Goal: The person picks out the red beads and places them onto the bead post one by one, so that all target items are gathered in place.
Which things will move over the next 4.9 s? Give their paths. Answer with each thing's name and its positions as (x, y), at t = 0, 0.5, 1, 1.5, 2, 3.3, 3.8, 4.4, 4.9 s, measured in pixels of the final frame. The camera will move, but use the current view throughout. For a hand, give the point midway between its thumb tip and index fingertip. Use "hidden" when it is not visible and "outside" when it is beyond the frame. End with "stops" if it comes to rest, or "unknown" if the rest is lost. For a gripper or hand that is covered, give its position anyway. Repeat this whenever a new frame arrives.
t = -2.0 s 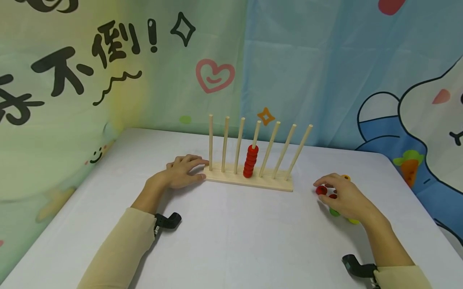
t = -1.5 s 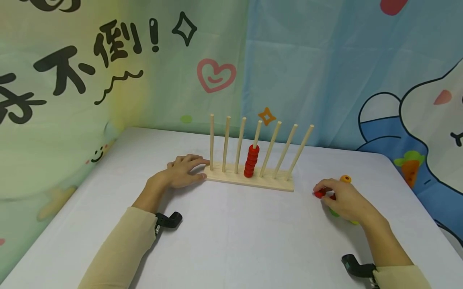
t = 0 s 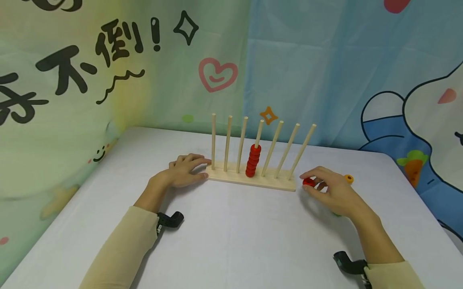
red wooden bead: (309, 183) (304, 181) (297, 176) (293, 172) (287, 167) (278, 155) (270, 148) (268, 132) (265, 125)
right hand: (305, 183) (301, 182) (295, 178) (292, 173) (287, 169) (279, 158) (273, 151) (271, 134) (269, 128)

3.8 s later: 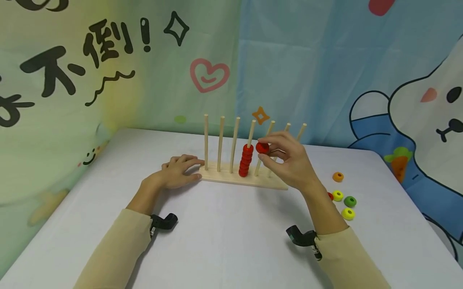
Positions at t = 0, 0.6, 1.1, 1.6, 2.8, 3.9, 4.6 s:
red wooden bead: (263, 148) (260, 132) (258, 125) (258, 120) (250, 142) stops
right hand: (265, 151) (263, 134) (261, 127) (260, 124) (256, 129) (262, 148) (271, 162)

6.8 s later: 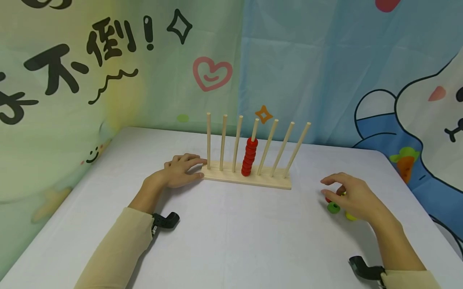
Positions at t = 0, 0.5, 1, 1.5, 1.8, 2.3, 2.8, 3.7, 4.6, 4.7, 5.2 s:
red wooden bead: (328, 198) (328, 198) (327, 194) (321, 192) (319, 185) (317, 179) (304, 178) (289, 168) (269, 155) (268, 152) (262, 141)
right hand: (324, 186) (327, 189) (324, 194) (320, 192) (318, 186) (314, 180) (303, 179) (285, 169) (270, 158) (269, 155) (265, 142)

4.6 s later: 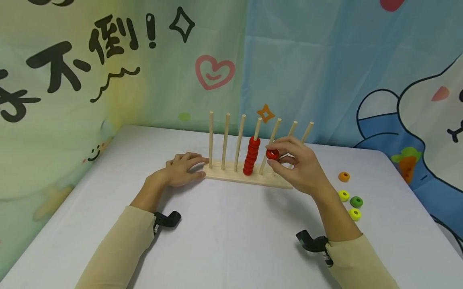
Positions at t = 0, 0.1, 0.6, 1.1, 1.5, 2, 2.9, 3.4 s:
red wooden bead: (273, 154) (272, 151) (265, 141) (262, 125) (257, 124) (260, 116) (255, 135) (255, 135)
right hand: (273, 157) (272, 154) (268, 142) (263, 128) (257, 125) (259, 118) (264, 127) (267, 148)

